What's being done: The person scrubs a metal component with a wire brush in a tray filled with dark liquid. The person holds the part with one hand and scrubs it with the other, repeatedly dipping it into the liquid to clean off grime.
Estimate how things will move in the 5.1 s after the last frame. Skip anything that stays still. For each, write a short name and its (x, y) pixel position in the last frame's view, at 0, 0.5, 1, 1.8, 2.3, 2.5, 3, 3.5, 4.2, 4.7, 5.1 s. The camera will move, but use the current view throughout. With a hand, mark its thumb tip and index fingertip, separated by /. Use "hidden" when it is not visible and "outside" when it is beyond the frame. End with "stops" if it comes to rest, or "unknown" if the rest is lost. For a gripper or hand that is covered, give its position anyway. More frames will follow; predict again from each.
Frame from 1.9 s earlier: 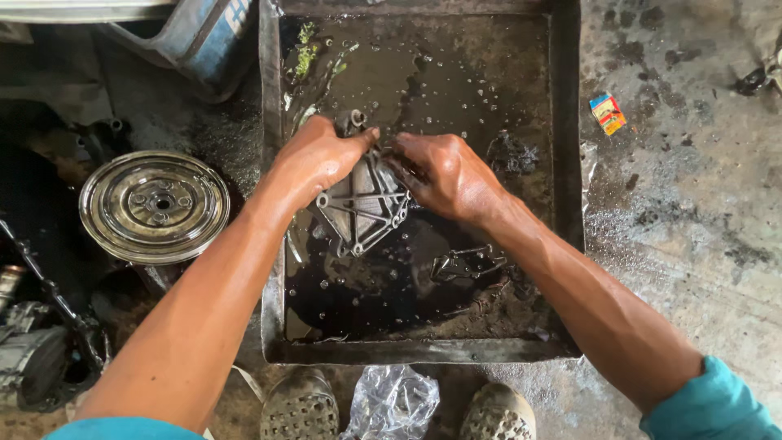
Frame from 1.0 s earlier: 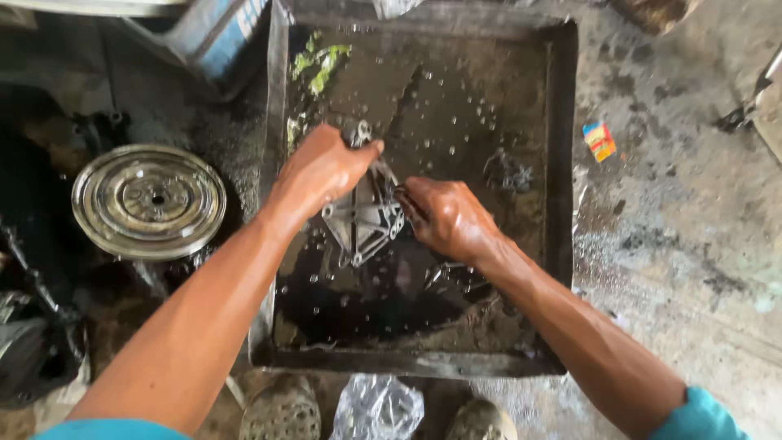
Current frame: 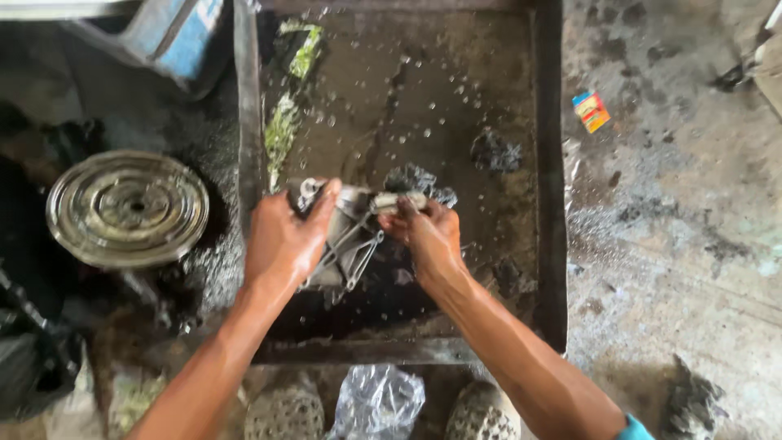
ribbed silver metal bracket: (342, 235) (348, 236) (347, 241) (351, 204) (353, 210) (354, 204) (355, 225) (359, 235) (347, 211) (350, 189) (344, 193)
small wire brush: (398, 202) (391, 199) (392, 213) (366, 181) hidden hidden hidden (387, 199) (380, 203) (382, 202) (381, 217)
left hand: (332, 188)/(328, 210) (325, 189)/(321, 212) (311, 191)/(317, 211) (321, 83)/(330, 174) (321, 68)/(344, 129) (332, 75)/(355, 149) (344, 106)/(347, 150) (336, 141)/(349, 172) (299, 131)/(307, 135) (307, 105)/(321, 166) (305, 99)/(321, 171)
right hand: (403, 196)/(396, 197) (393, 195)/(386, 197) (397, 211)/(391, 213) (367, 189)/(370, 180) (369, 195)/(376, 187) (369, 189)/(380, 185) (380, 201)/(371, 186) (388, 199)/(380, 210) (381, 211)/(377, 211) (375, 215)/(371, 203) (376, 224)/(373, 216)

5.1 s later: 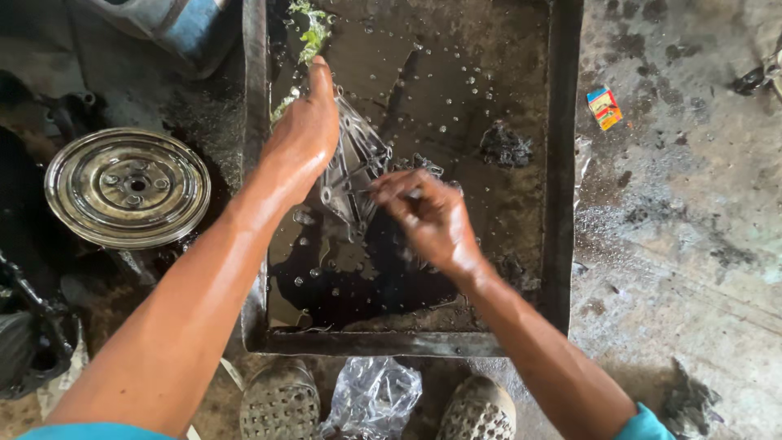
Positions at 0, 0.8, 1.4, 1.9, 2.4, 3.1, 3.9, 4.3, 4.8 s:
small wire brush: (389, 189) (371, 181) (372, 183) (373, 192) (370, 184) (376, 181) (364, 199) (365, 203) (371, 174)
left hand: (317, 63)/(328, 142) (292, 90)/(321, 149) (278, 93)/(288, 133) (269, 94)/(283, 126) (277, 104)/(285, 125) (292, 87)/(307, 111) (303, 107)/(328, 166) (303, 109)/(322, 128) (304, 72)/(325, 110)
right hand: (383, 196)/(381, 188) (365, 188)/(372, 184) (364, 189)/(363, 189) (365, 203)/(370, 201) (359, 191)/(359, 187) (367, 190)/(372, 183) (360, 204)/(359, 210) (377, 207)/(381, 224) (360, 176)/(374, 178)

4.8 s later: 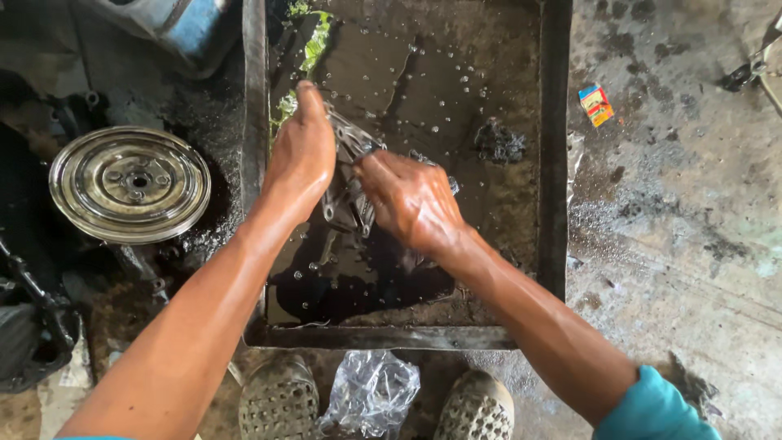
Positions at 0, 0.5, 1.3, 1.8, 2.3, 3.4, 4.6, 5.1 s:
ribbed silver metal bracket: (347, 174) (348, 181) (346, 179) (349, 180) (357, 166) (355, 157) (359, 170) (394, 154)
small wire brush: (370, 175) (377, 141) (354, 187) (362, 136) (380, 150) (373, 150) (376, 153) (435, 96)
left hand: (304, 73)/(322, 110) (305, 106)/(321, 102) (334, 107)/(332, 114) (332, 85)/(342, 100) (342, 76)/(336, 98) (323, 80)/(331, 79) (320, 77)/(373, 124) (375, 70)/(409, 109)
right hand: (359, 176)/(373, 178) (374, 156)/(380, 148) (354, 185)/(365, 206) (362, 161)/(364, 152) (384, 171)/(385, 142) (377, 153)/(378, 166) (384, 166)/(376, 144) (410, 118)/(412, 109)

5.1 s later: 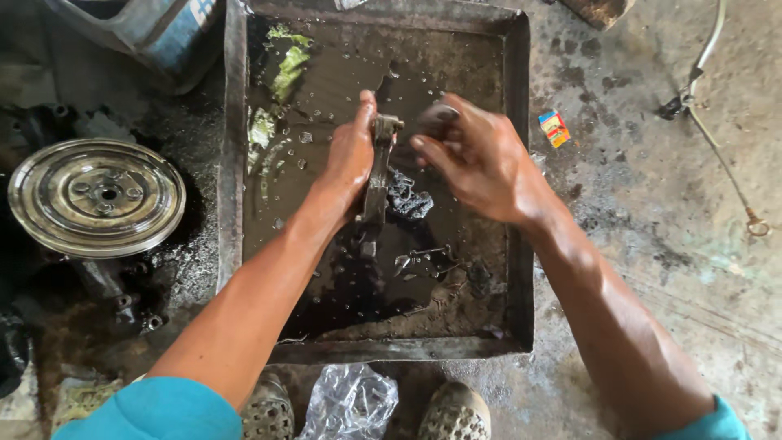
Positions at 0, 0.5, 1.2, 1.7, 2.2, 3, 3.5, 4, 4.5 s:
ribbed silver metal bracket: (379, 175) (380, 176) (392, 176) (411, 195) (416, 193) (420, 192) (422, 196) stops
small wire brush: (433, 122) (398, 135) (408, 160) (470, 173) (476, 171) (471, 173) (468, 176) (464, 170) (465, 182)
left hand: (363, 100)/(391, 135) (371, 99)/(397, 134) (381, 105)/(409, 138) (415, 180)/(405, 187) (418, 211)/(420, 182) (424, 201)/(429, 176) (424, 207)/(430, 177) stops
right hand: (412, 140)/(413, 133) (391, 157)/(400, 154) (398, 185)/(409, 189) (462, 174)/(459, 174) (472, 176)/(470, 169) (458, 173)/(457, 170) (456, 177)/(454, 185) (451, 171)/(450, 189) (453, 185)/(445, 189)

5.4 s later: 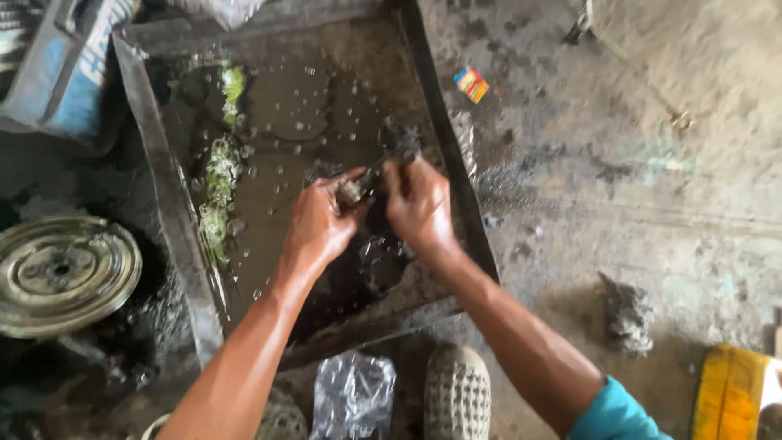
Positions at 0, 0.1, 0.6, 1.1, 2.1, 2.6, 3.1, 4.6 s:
ribbed silver metal bracket: (358, 189) (363, 193) (364, 192) (364, 186) (327, 203) (339, 194) (340, 202) (342, 200)
small wire brush: (401, 155) (402, 165) (404, 166) (418, 157) (406, 190) (368, 195) (406, 170) (373, 190)
left hand: (369, 207)/(367, 175) (374, 207)/(367, 175) (372, 205)/(366, 172) (369, 204)/(369, 169) (347, 221)/(329, 179) (346, 199)/(340, 180) (350, 205)/(341, 189) (349, 202)/(340, 189)
right hand: (393, 169)/(399, 176) (400, 162)/(401, 166) (396, 170)/(401, 180) (407, 166)/(406, 174) (403, 195)/(400, 189) (374, 200)/(381, 199) (382, 191)/(385, 189) (369, 188)/(386, 202)

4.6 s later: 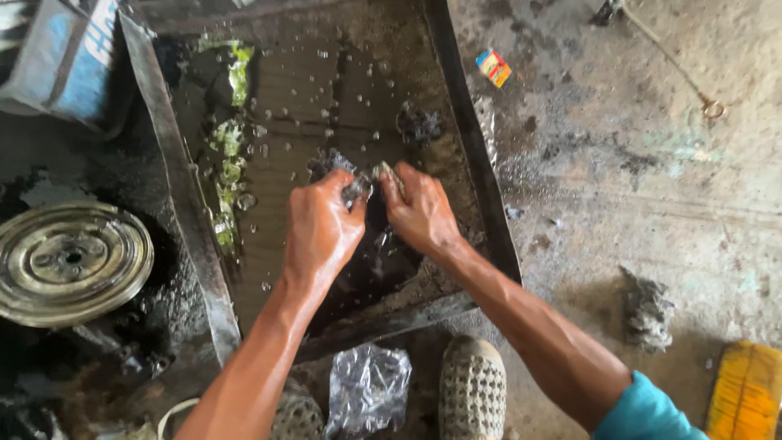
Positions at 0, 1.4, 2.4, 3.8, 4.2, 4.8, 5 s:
small wire brush: (387, 177) (370, 164) (375, 160) (364, 170) (359, 172) (379, 159) (379, 162)
left hand: (365, 190)/(356, 176) (357, 188)/(348, 182) (355, 186)/(344, 168) (348, 200)/(333, 150) (347, 200)/(332, 148) (350, 191)/(349, 189) (361, 182)/(353, 180)
right hand: (384, 176)/(400, 190) (368, 164)/(383, 174) (373, 156)/(391, 172) (363, 171)/(382, 190) (355, 180)/(370, 192) (382, 158)/(392, 170) (378, 160)/(393, 170)

